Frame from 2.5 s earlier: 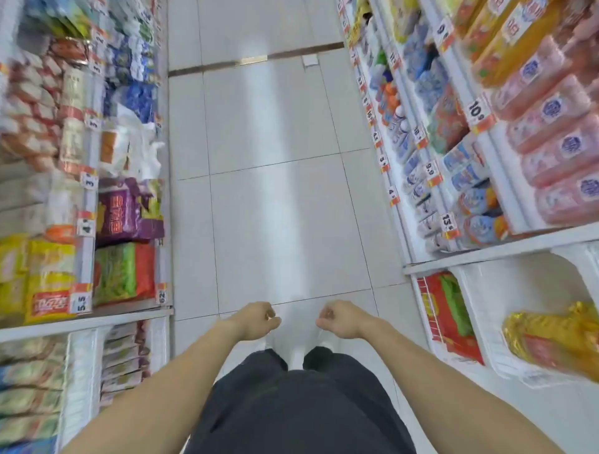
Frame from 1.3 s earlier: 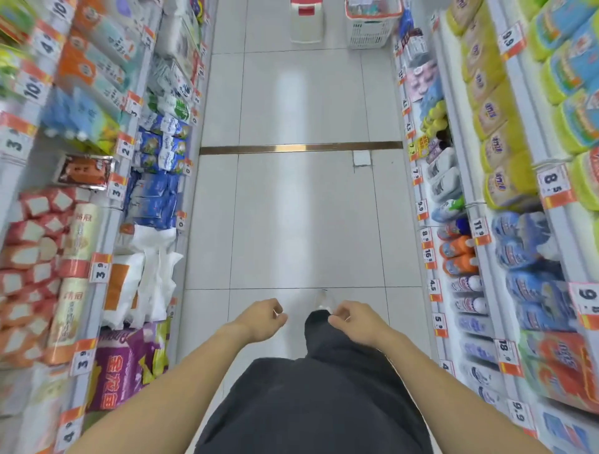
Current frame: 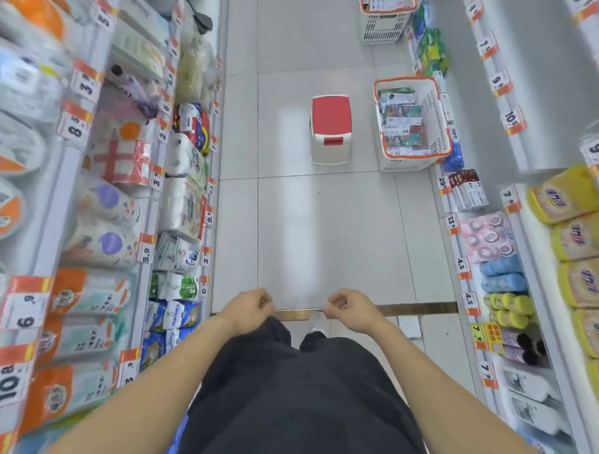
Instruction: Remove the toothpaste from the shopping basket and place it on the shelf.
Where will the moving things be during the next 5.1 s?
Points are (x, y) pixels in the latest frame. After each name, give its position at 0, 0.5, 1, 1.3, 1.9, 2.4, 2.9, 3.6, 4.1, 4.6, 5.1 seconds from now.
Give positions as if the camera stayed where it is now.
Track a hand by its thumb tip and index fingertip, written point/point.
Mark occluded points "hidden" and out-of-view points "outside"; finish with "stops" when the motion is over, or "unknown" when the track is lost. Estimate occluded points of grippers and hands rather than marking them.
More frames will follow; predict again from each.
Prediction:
white toothpaste box with green badge: hidden hidden hidden hidden hidden hidden hidden (431, 56) (399, 115) (399, 106) (449, 58)
white toothpaste box with green badge: hidden hidden hidden hidden hidden hidden hidden (431, 73) (398, 141) (399, 132) (449, 85)
left hand: (273, 304)/(272, 306) (249, 149)/(248, 156) (249, 53)/(247, 63) outside/(261, 6) outside outside outside (420, 57)/(414, 56) (399, 118)/(409, 105) (398, 110)/(397, 101) (445, 56)/(449, 53)
right hand: (326, 307)/(329, 303) (294, 155)/(299, 160) (286, 57)/(289, 64) outside/(299, 7) outside outside outside (416, 69)/(410, 72) (401, 130)/(414, 147) (391, 119)/(396, 138) (440, 77)/(442, 80)

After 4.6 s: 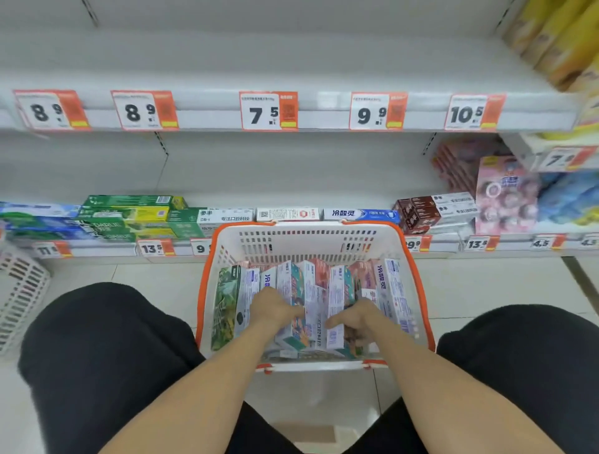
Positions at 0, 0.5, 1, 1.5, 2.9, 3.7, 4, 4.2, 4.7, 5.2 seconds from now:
white toothpaste box with green badge: (292, 305) (269, 180) (310, 143) (319, 155) (443, 71) (460, 89) (487, 93) (503, 94) (507, 94) (502, 84)
white toothpaste box with green badge: (340, 308) (359, 194) (351, 166) (361, 153) (504, 1) (429, 82) (457, 85) (474, 86) (471, 86) (515, 73)
left hand: (306, 310)/(286, 310) (290, 184)/(271, 174) (318, 119)/(326, 122) (313, 104)/(319, 115) (436, 47)/(422, 37) (457, 86)/(439, 58) (475, 91)/(459, 55) (487, 86)/(483, 43) (495, 84)/(486, 42) (442, 96)/(447, 86)
right hand: (320, 329)/(349, 315) (382, 208)/(349, 205) (371, 161)/(335, 144) (360, 145)/(340, 132) (531, 14)/outside (475, 71)/(472, 44) (519, 94)/(524, 56) (538, 95)/(545, 58) (548, 89)/(559, 54) (494, 79)/(503, 64)

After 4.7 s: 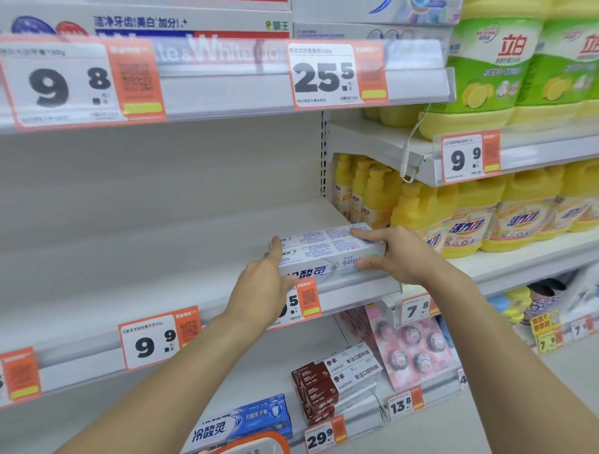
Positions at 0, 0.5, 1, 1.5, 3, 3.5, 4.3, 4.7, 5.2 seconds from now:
white toothpaste box with blue badge: outside outside outside outside outside outside outside outside (151, 293)
white toothpaste box with green badge: outside outside outside outside outside outside outside (148, 274) (177, 249)
left hand: (297, 269)/(277, 230) (205, 325)/(205, 313) outside outside outside (33, 446)/(76, 444) (89, 417)/(104, 375) outside (149, 307)/(137, 285)
right hand: (353, 261)/(351, 225) (269, 284)/(272, 269) outside outside outside (79, 439)/(114, 422) (112, 441)/(123, 348) (162, 243)/(194, 226) (177, 225)/(207, 206)

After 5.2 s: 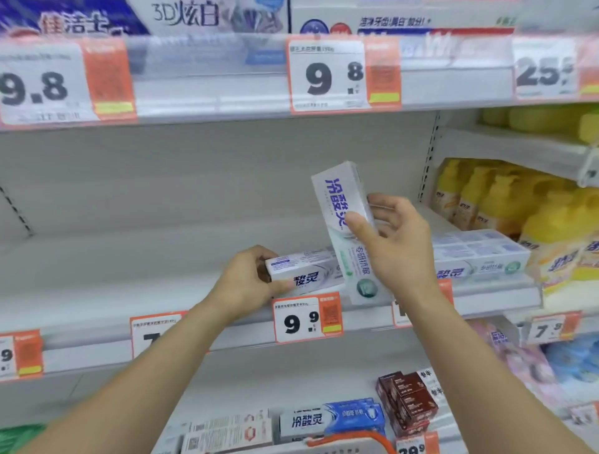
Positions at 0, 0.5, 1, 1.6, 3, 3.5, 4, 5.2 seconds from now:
white toothpaste box with blue badge: (309, 273) (339, 278) (356, 274) (348, 275) stops
white toothpaste box with green badge: (351, 234) (381, 188) (415, 233) (440, 232) stops
left hand: (294, 288)/(281, 267) (313, 289)/(299, 269) (330, 283)/(308, 242) (395, 295)/(364, 267) outside outside outside (303, 444)/(308, 432)
right hand: (347, 212)/(367, 197) (379, 194)/(369, 171) (410, 228)/(407, 227) (422, 241)/(423, 234) outside outside outside (310, 441)/(312, 419)

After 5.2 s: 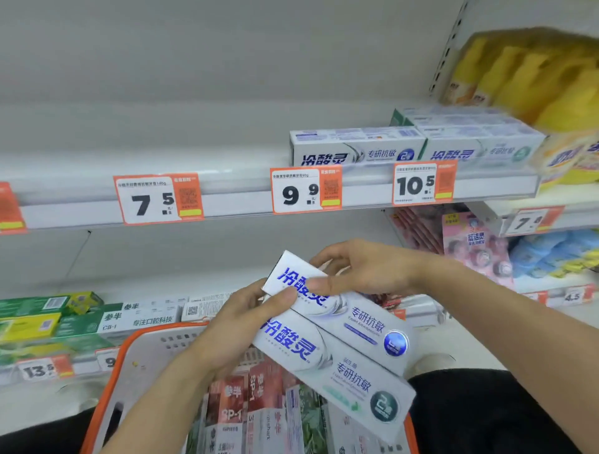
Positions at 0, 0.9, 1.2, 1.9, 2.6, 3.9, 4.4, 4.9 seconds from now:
white toothpaste box with green badge: (332, 370) (304, 235) (307, 213) (469, 46) (439, 103) (425, 99) stops
white toothpaste box with blue badge: (339, 314) (337, 108) (341, 124) (346, 123) stops
white toothpaste box with leafy green back: (185, 429) (185, 429) (185, 429) (185, 429) (185, 429) (185, 429) (185, 429) outside
left hand: (299, 294)/(302, 289) (238, 198)/(262, 214) (242, 171)/(253, 191) (412, 100)/(372, 63) (415, 129)/(373, 124) (419, 100)/(397, 75) (285, 354)/(285, 339) (197, 403)/(189, 371)
right hand: (308, 289)/(307, 279) (346, 119)/(325, 76) (346, 120)/(332, 115) (474, 64)/(485, 28) (442, 107)/(436, 104) (433, 106)/(438, 116) (301, 385)/(317, 368) (279, 425)/(275, 374)

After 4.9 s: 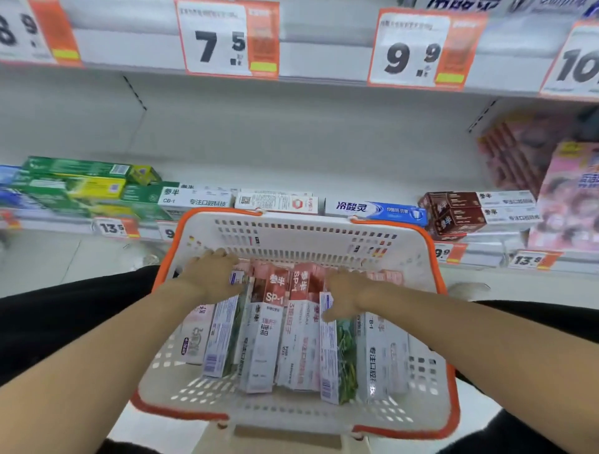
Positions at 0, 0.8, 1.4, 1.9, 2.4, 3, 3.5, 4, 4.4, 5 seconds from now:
white toothpaste box with leafy green back: (226, 323) (226, 316) (245, 110) (334, 120) (314, 71) hidden hidden hidden hidden hidden
white toothpaste box with blue badge: (338, 348) (327, 325) (372, 178) (389, 174) (368, 134) (415, 17) outside outside stops
left hand: (245, 284)/(238, 256) (247, 270)/(239, 254) (280, 84)/(297, 104) (356, 178)/(359, 142) (344, 110)/(338, 102) (320, 56)/(320, 50) outside/(274, 19) outside unknown
right hand: (319, 318)/(318, 276) (315, 279)/(301, 258) (431, 124)/(372, 96) (384, 107)/(363, 97) (323, 143)/(324, 89) (423, 29)/outside outside outside outside outside

